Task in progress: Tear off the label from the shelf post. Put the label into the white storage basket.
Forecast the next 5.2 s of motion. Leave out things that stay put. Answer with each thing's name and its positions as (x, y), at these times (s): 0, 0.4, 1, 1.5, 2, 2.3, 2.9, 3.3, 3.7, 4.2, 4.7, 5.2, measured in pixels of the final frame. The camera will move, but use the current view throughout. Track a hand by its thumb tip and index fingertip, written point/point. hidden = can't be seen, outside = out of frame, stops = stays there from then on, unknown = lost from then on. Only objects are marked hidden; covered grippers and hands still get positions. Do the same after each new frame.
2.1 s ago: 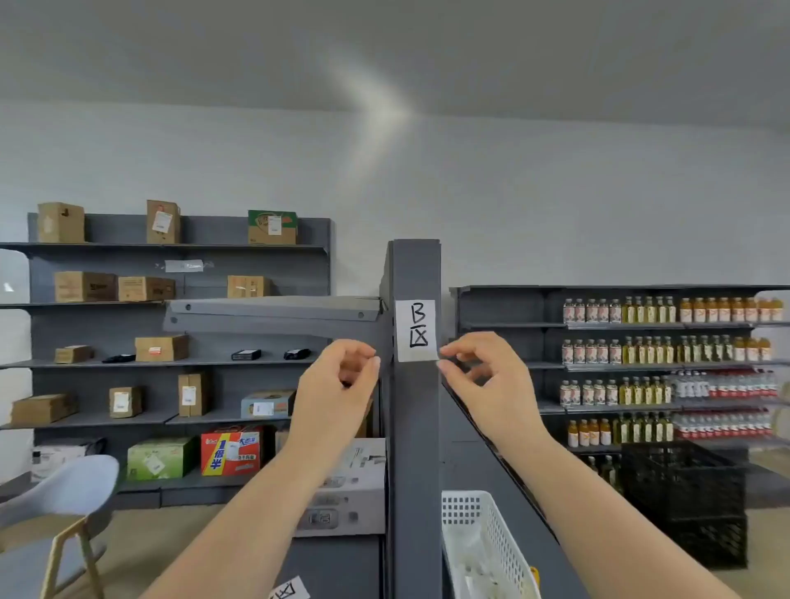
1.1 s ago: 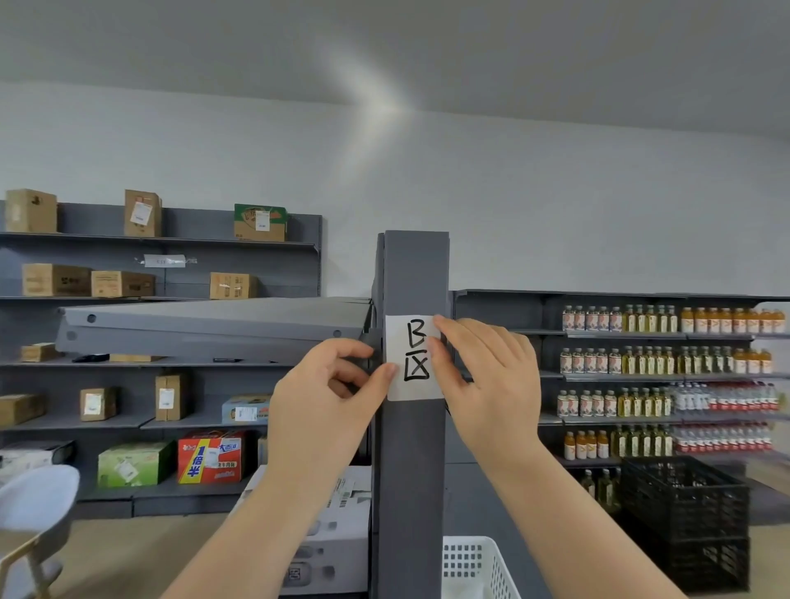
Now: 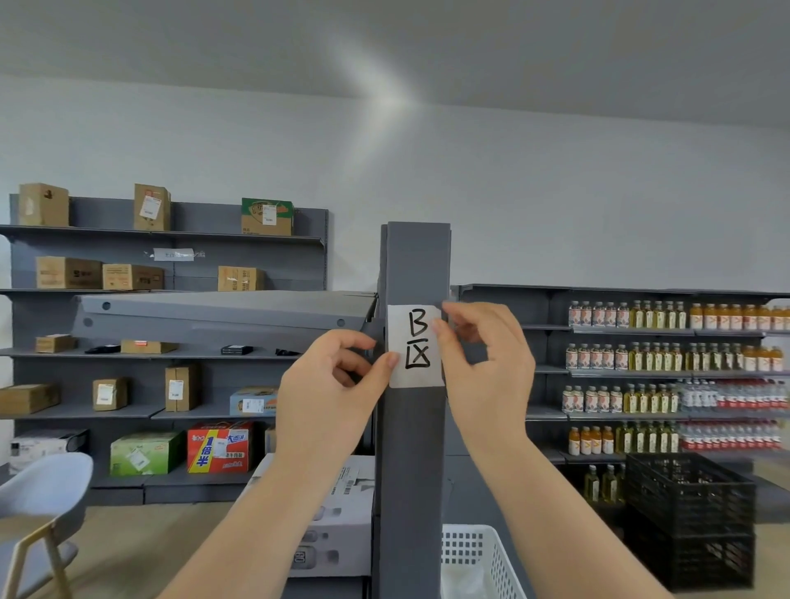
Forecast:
white label marked B区: (416, 346) (415, 346) (412, 348) (444, 399) (499, 508) (551, 539) outside outside outside outside hidden hidden
left hand: (396, 353)/(375, 342) (397, 351)/(377, 344) (371, 347)/(371, 344) (414, 348)/(456, 408) (502, 505)/(515, 497) (527, 533)/(512, 519) outside outside outside outside outside outside
right hand: (438, 322)/(441, 309) (439, 307)/(441, 313) (449, 316)/(443, 321) (473, 343)/(469, 354) (503, 488)/(496, 475) (564, 521)/(563, 519) outside outside outside outside outside outside

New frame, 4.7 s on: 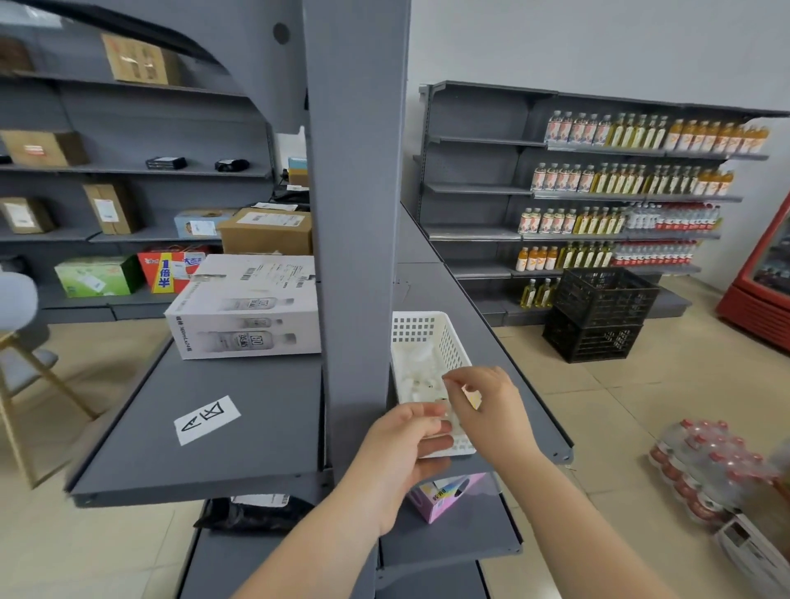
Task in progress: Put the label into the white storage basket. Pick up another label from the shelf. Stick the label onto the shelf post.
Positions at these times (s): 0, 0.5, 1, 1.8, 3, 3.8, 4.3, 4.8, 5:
white label marked A区: (206, 420) (206, 420) (206, 420) (202, 462) (301, 299) (373, 311) (393, 315) (369, 321) (366, 337)
left hand: (432, 426)/(448, 413) (288, 429)/(308, 418) (115, 483)/(132, 460) (176, 490)/(187, 496) (276, 373)/(290, 380) (340, 375)/(367, 379) (360, 376)/(378, 383) (366, 361)/(389, 367) (381, 360)/(397, 366)
right hand: (450, 386)/(441, 385) (325, 435)/(320, 422) (216, 441)/(204, 423) (203, 503)/(211, 452) (303, 294)/(300, 308) (379, 309)/(373, 316) (404, 315)/(395, 316) (373, 366)/(376, 355) (388, 361)/(385, 367)

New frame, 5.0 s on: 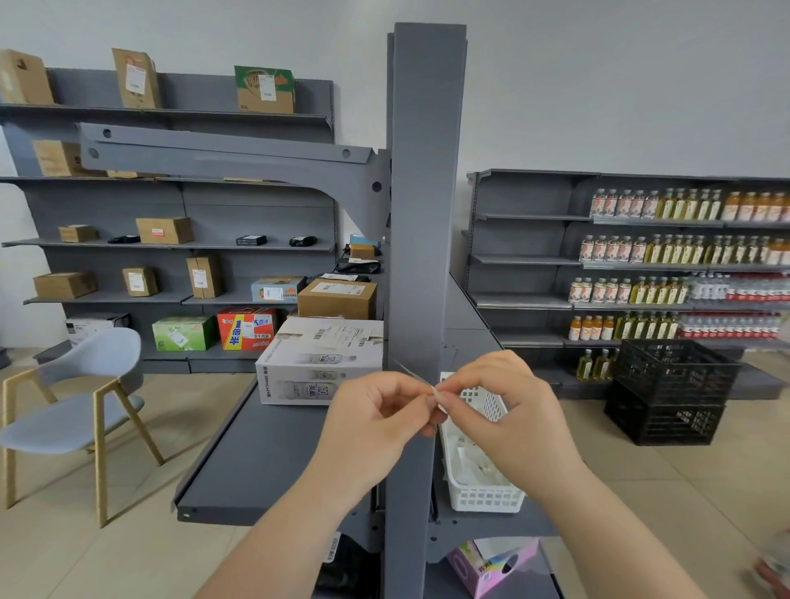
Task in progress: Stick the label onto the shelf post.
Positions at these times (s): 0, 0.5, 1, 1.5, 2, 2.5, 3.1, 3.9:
white label marked A区: (422, 380) (508, 399) (579, 411) (553, 429) (532, 412) (537, 403) (486, 290) (425, 180)
left hand: (434, 397)/(446, 402) (443, 437)/(453, 447) (502, 450)/(506, 455) (504, 428)/(510, 438) (515, 419)/(523, 417) (523, 403)/(532, 395) (470, 308)/(486, 321) (409, 187)/(415, 236)
right hand: (438, 398)/(437, 401) (542, 377)/(535, 380) (613, 412)/(604, 411) (583, 424)/(579, 430) (544, 416)/(551, 401) (551, 362)/(549, 378) (504, 248)/(508, 263) (441, 144)/(449, 154)

